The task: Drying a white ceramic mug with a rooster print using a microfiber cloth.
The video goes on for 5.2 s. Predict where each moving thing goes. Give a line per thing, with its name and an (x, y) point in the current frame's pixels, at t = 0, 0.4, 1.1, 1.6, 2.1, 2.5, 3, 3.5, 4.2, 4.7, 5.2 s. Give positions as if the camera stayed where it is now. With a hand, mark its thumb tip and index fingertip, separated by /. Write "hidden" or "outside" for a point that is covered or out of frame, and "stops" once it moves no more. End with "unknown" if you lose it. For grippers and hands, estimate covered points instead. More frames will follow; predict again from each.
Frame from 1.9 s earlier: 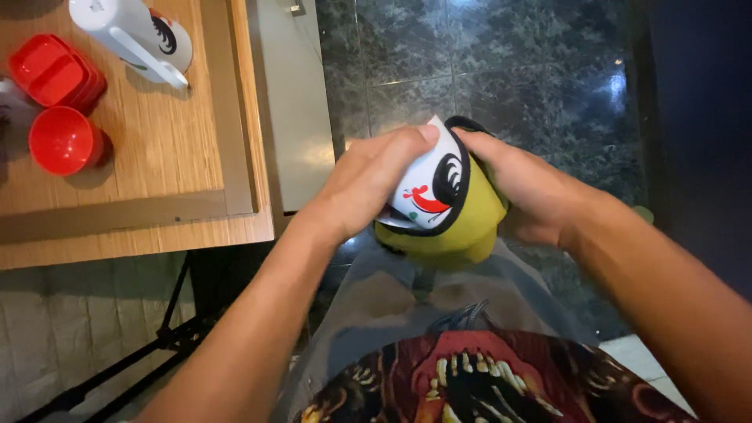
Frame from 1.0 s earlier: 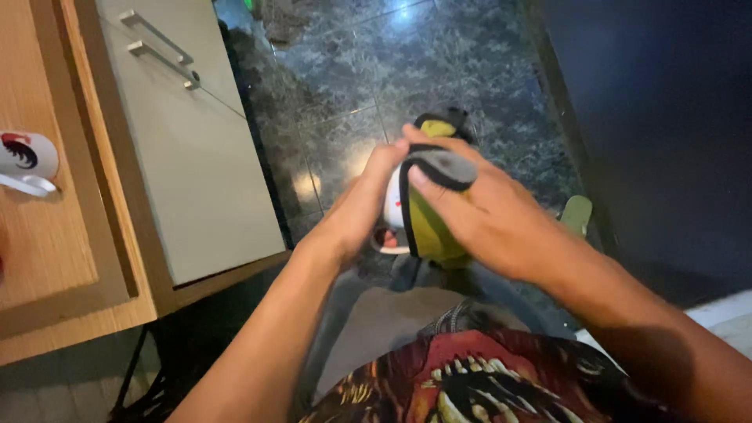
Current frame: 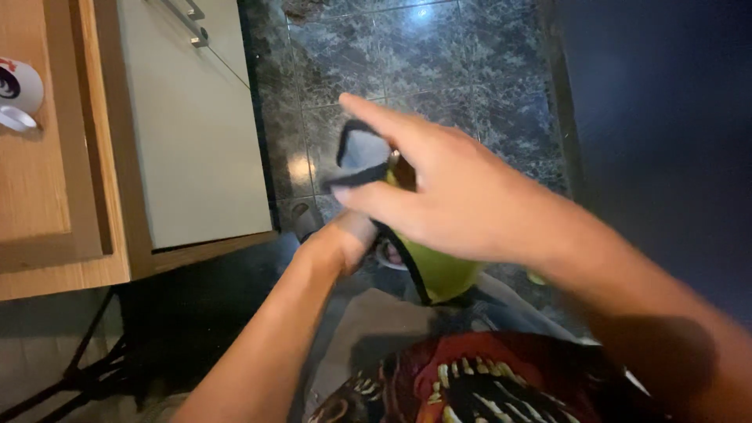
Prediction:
white rooster-print mug: (390, 241) (375, 242) (333, 223) (313, 212) (334, 218) (328, 199) (332, 186) (353, 162) (359, 153) (361, 119) (340, 128)
green and gray microfiber cloth: (417, 229) (386, 212) (369, 205) (361, 200) (379, 220) (372, 205) (370, 207) (395, 173) (405, 177) (406, 156) (407, 95)
left hand: (414, 195)/(421, 213) (378, 190)/(405, 189) (343, 155)/(365, 203) (353, 157)/(347, 190) (368, 161)/(360, 189) (327, 146)/(353, 196) (317, 145)/(351, 190) (337, 118)/(370, 168) (352, 100)/(376, 165) (330, 69)/(364, 116) (284, 92)/(352, 118)
right hand: (350, 179)/(353, 118) (386, 229)/(387, 146) (361, 191)/(354, 181) (336, 204)/(336, 193) (407, 179)/(368, 186) (366, 171)/(360, 178) (358, 174)/(349, 194) (396, 149)/(378, 164) (404, 131)/(382, 151) (420, 110)/(380, 115) (395, 106)/(373, 120)

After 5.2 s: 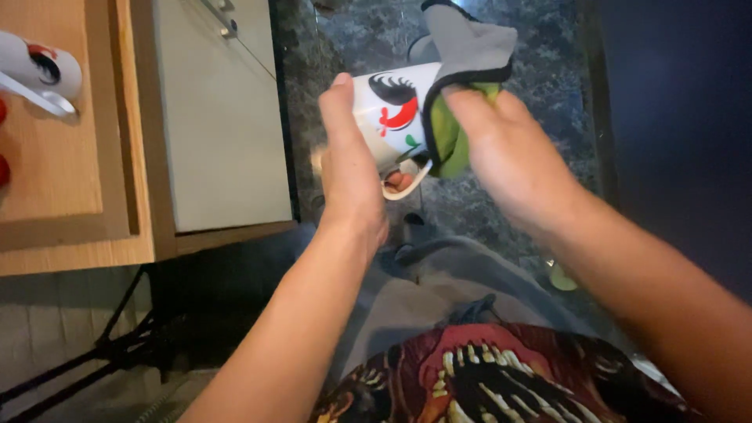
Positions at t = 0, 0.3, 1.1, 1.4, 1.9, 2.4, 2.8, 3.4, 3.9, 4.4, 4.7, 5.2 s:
white rooster-print mug: (392, 115) (374, 148) (441, 185) (447, 139) (413, 136) (376, 151) (359, 147) (326, 240) (335, 225) (328, 225) (324, 225) (338, 278)
green and gray microfiber cloth: (464, 82) (427, 124) (481, 180) (491, 152) (458, 146) (417, 160) (405, 157) (386, 187) (359, 225) (359, 213) (383, 219) (389, 234)
left hand: (341, 79)/(404, 106) (319, 126)/(378, 134) (455, 83)/(435, 136) (411, 52)/(416, 114) (345, 73)/(378, 77) (331, 128)/(366, 126) (327, 103)/(360, 109) (358, 112)/(369, 142) (362, 122)/(361, 171) (346, 113)/(329, 158) (364, 119)/(360, 161) (372, 192)/(374, 216)
right hand: (452, 93)/(424, 108) (421, 140)/(413, 120) (455, 155)/(424, 164) (471, 125)/(428, 128) (466, 36)/(394, 71) (409, 101)/(373, 119) (395, 113)/(375, 112) (351, 213)/(365, 214) (321, 287)/(326, 298) (332, 226)/(322, 223) (375, 278)/(354, 265) (384, 301)/(374, 303)

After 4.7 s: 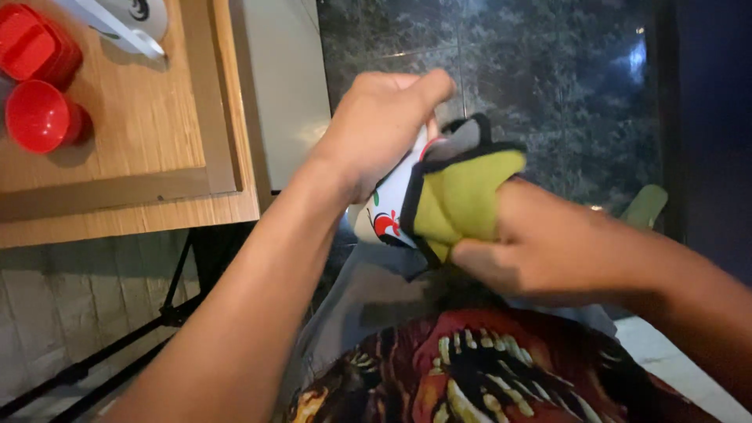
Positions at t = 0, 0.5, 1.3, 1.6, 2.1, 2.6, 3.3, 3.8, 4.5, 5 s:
white rooster-print mug: (394, 197) (396, 254) (401, 251) (405, 253) (406, 210) (402, 206) (428, 179) (431, 107) (432, 60) (422, 125)
green and gray microfiber cloth: (461, 190) (450, 210) (450, 214) (452, 213) (458, 161) (451, 156) (470, 163) (521, 62) (469, 137) (460, 172)
left hand: (442, 86)/(433, 131) (432, 167)/(433, 192) (437, 158)/(430, 193) (420, 157)/(420, 186) (418, 96)/(420, 138) (416, 84)/(413, 130) (443, 51)/(422, 106) (420, 12)/(460, 70) outside/(415, 20) (377, 75)/(405, 99)
right hand: (455, 250)/(427, 238) (446, 277)/(434, 280) (443, 270)/(434, 276) (433, 241)/(412, 248) (422, 193)/(409, 187) (426, 185)/(409, 167) (429, 166)/(416, 164) (502, 90)/(487, 58) (439, 75)/(422, 56) (420, 141)/(404, 113)

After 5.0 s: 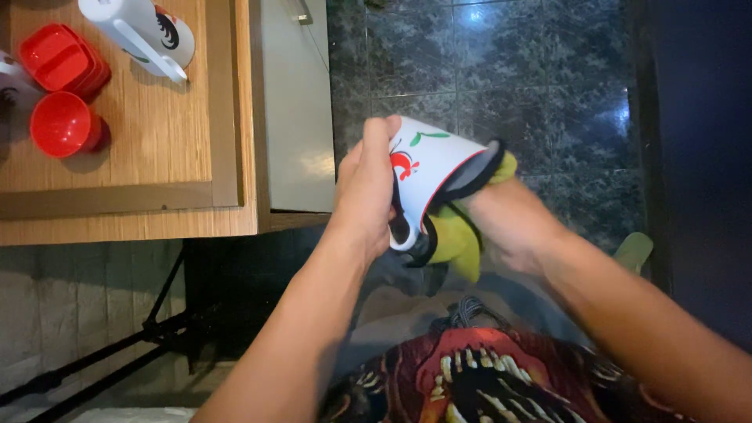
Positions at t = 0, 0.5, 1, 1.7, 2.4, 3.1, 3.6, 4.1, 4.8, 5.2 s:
white rooster-print mug: (428, 167) (413, 212) (434, 184) (426, 149) (476, 203) (487, 229) (490, 231) (474, 217) (437, 236) (449, 233)
green and gray microfiber cloth: (461, 211) (435, 170) (485, 163) (485, 163) (517, 156) (522, 168) (523, 173) (511, 183) (471, 203) (502, 201)
left hand: (390, 120)/(414, 142) (397, 157)/(426, 192) (407, 138)/(425, 180) (374, 99)/(427, 136) (460, 111)/(456, 149) (469, 135)/(464, 180) (474, 127)/(470, 178) (445, 136)/(449, 183) (404, 168)/(427, 205) (447, 159)/(455, 200)
right hand: (425, 181)/(412, 155) (452, 200)/(434, 170) (463, 183)/(451, 159) (471, 158)/(446, 141) (488, 123)/(466, 137) (496, 142)/(483, 138) (499, 148)/(487, 146) (500, 153)/(466, 161) (452, 191)/(438, 204) (487, 188)/(461, 196)

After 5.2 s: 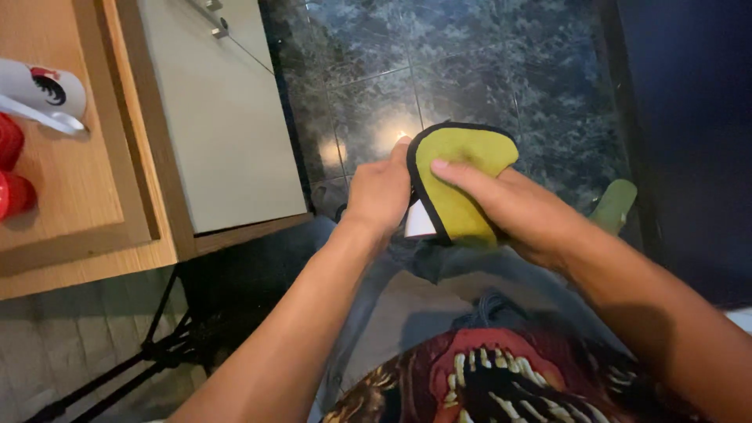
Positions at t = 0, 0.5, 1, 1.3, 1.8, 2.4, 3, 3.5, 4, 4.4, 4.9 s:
white rooster-print mug: (419, 215) (427, 217) (411, 186) (427, 229) (394, 231) (437, 235) (392, 247) (388, 245) (389, 247) (417, 184) (400, 186)
green and gray microfiber cloth: (461, 179) (455, 177) (450, 190) (455, 192) (417, 201) (467, 202) (405, 217) (390, 203) (410, 199) (448, 182) (433, 184)
left hand: (407, 140)/(423, 180) (389, 148)/(421, 177) (392, 146)/(406, 180) (411, 152)/(419, 193) (364, 161)/(378, 195) (417, 163)/(423, 207) (351, 197)/(382, 228) (341, 177)/(382, 201) (371, 167)/(390, 194) (403, 141)/(423, 176) (377, 154)/(408, 183)
right hand: (442, 166)/(422, 177) (433, 157)/(420, 169) (423, 194)/(413, 193) (432, 155)/(420, 174) (384, 164)/(369, 183) (446, 168)/(431, 182) (377, 194)/(367, 210) (353, 188)/(341, 189) (382, 197)/(383, 202) (418, 183)/(417, 175) (425, 161)/(411, 189)

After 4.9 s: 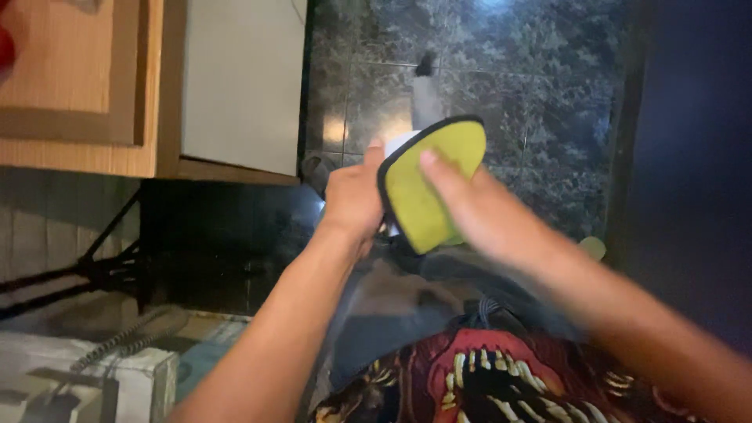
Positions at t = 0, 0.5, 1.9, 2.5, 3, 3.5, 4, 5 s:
white rooster-print mug: (397, 176) (446, 200) hidden (325, 229) (321, 237) (316, 245) (312, 255) (323, 248)
green and gray microfiber cloth: (431, 180) (490, 185) (311, 168) (339, 185) (239, 164) (293, 176) (294, 174) (298, 168)
left hand: (381, 138)/(405, 175) (457, 122)/(438, 168) (305, 134)/(342, 163) (312, 141)/(350, 173) (293, 130)/(342, 131) (308, 158)/(351, 151) (300, 149)/(345, 142) (301, 149)/(336, 172)
right hand: (430, 153)/(408, 181) (526, 124)/(476, 145) (297, 182)/(319, 148) (315, 144)/(324, 144) (214, 182)/(224, 112) (259, 190)/(281, 141) (257, 176)/(279, 128) (266, 193)/(296, 134)

